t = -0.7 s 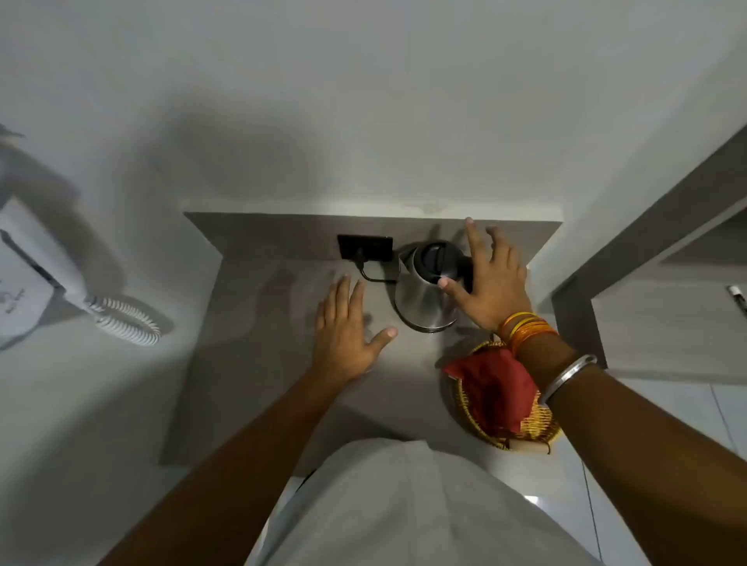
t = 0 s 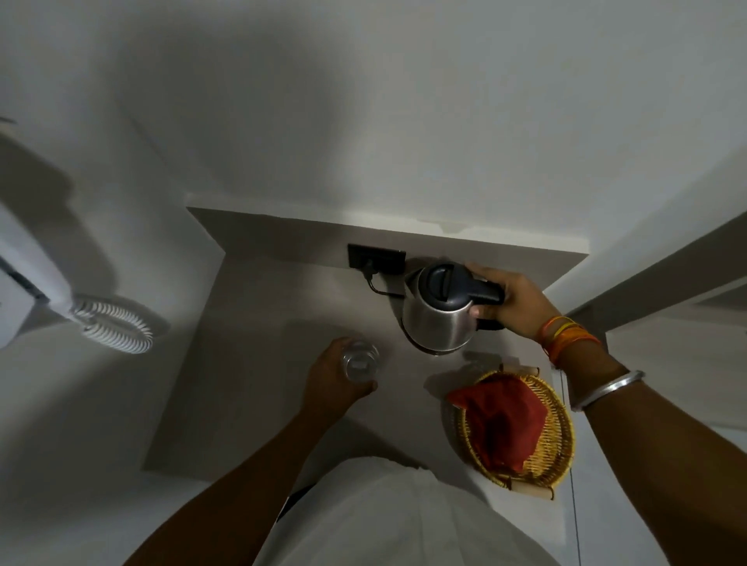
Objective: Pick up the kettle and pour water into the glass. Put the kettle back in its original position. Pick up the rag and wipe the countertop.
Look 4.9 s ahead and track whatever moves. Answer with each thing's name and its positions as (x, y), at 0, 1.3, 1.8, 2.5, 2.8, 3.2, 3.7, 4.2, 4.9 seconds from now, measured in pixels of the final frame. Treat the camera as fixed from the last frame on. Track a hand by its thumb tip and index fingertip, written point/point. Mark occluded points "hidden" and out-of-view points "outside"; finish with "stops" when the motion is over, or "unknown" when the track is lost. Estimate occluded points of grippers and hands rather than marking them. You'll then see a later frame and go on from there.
steel electric kettle with black handle: (441, 306) (458, 339) (463, 342) (468, 338) (462, 326) (448, 294) (444, 300) stops
clear drinking glass: (360, 362) (378, 352) (382, 355) (383, 353) (382, 349) (374, 349) (371, 352) (371, 356) (336, 364)
red rag: (503, 421) (503, 421) (503, 421) (503, 421) (503, 421) (503, 421) (503, 421) (503, 421) (415, 375)
left hand: (376, 392)/(359, 349) (396, 376)/(377, 341) (395, 383)/(382, 341) (397, 378)/(380, 334) (398, 372)/(379, 340) (389, 376)/(367, 329) (387, 380)/(366, 333) (391, 386)/(371, 336) (360, 393)/(343, 348)
right hand: (474, 315)/(468, 267) (407, 322)/(406, 299) (411, 318)/(416, 296) (418, 311)/(424, 290) (445, 317)/(418, 291) (489, 295)/(476, 260) (490, 309)/(486, 271) (505, 340)/(542, 313) (413, 387)/(436, 363)

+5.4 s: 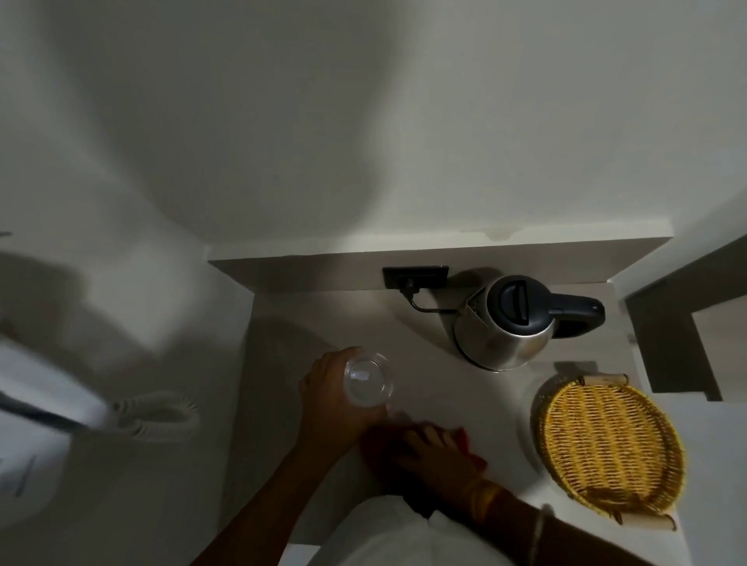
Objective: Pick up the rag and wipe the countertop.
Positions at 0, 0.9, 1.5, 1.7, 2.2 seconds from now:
clear drinking glass: (366, 380) (382, 381) (400, 395) (418, 398) (428, 400)
red rag: (414, 452) (434, 364) (480, 452) (545, 411) (579, 409)
left hand: (394, 407)/(368, 353) (408, 412)/(383, 356) (428, 427)/(396, 374) (446, 430)/(419, 379) (453, 431)/(429, 378)
right hand: (403, 476)/(390, 450) (416, 396)/(420, 353) (490, 470)/(479, 444) (558, 440)/(550, 413) (566, 425)/(567, 399)

